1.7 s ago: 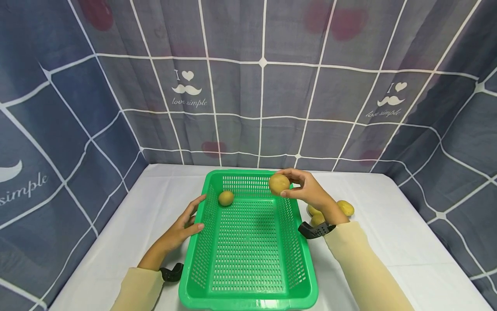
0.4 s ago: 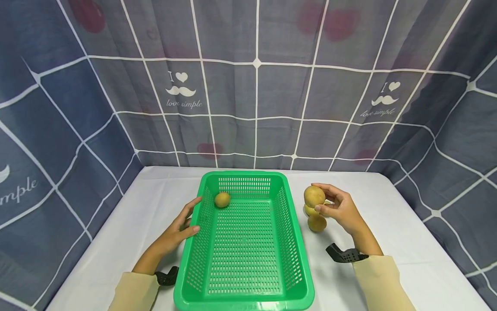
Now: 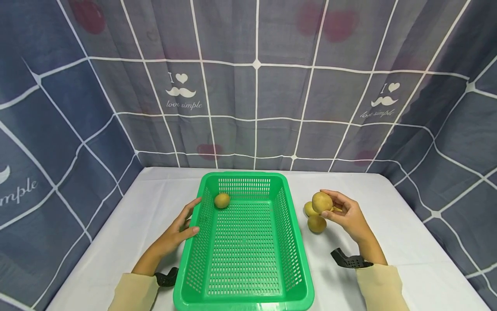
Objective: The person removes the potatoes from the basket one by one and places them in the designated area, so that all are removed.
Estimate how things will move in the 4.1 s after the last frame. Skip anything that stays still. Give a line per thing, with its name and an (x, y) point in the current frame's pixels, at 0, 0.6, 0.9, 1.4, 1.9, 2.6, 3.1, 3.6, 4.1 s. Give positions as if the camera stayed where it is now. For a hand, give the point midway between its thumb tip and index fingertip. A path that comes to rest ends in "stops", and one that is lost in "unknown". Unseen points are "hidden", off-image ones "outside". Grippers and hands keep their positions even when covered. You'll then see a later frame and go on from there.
round yellow-brown potato: (322, 203) (330, 208) (334, 210) (339, 219) (338, 224) stops
right hand: (320, 204) (331, 209) (335, 213) (340, 221) (338, 227) (336, 228) (338, 228) stops

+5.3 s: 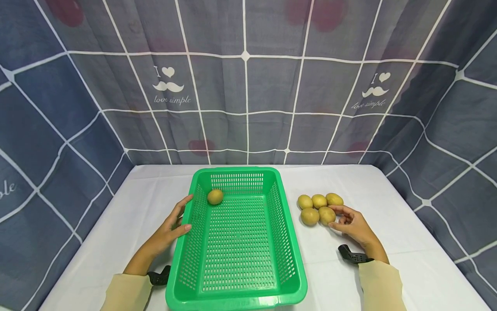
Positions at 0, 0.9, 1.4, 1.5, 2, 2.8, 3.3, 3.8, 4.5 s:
right hand: (329, 218) (334, 217) (341, 209) (341, 209) (328, 205) (306, 204) (290, 198) (275, 187) (257, 179)

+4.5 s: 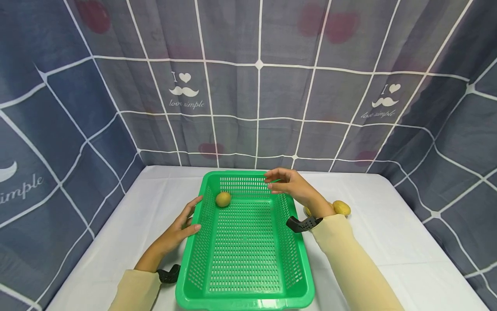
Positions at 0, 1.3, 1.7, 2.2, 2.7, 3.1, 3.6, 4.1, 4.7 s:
oval yellow potato: (223, 200) (223, 200) (223, 200) (223, 200) (223, 200) (222, 203) (222, 211) (222, 211) (221, 200)
right hand: (265, 182) (237, 185) (231, 188) (228, 195) (225, 199) (222, 204) (217, 213) (217, 214) (216, 202)

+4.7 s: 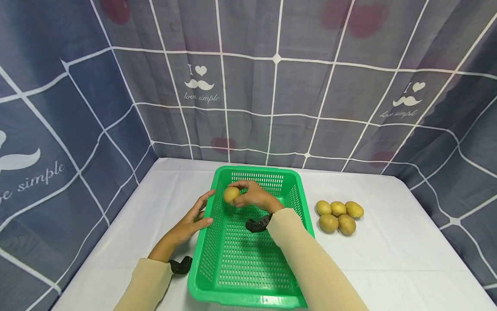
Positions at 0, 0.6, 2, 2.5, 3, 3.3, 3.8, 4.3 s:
oval yellow potato: (232, 195) (233, 184) (269, 183) (280, 187) (289, 191) (294, 193) (300, 197) (306, 197)
right hand: (227, 197) (228, 186) (265, 184) (276, 189) (285, 192) (289, 195) (295, 199) (301, 199)

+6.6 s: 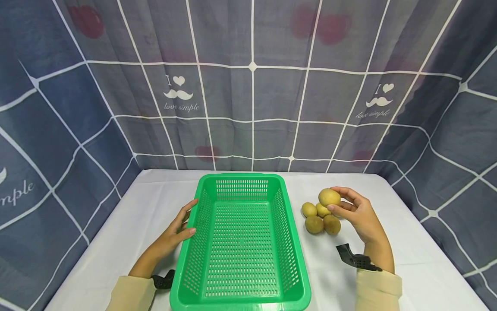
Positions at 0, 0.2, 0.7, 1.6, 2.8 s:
oval yellow potato: (329, 198) (332, 199) (342, 202) (355, 211) (351, 224)
right hand: (328, 201) (331, 202) (342, 203) (356, 213) (350, 226)

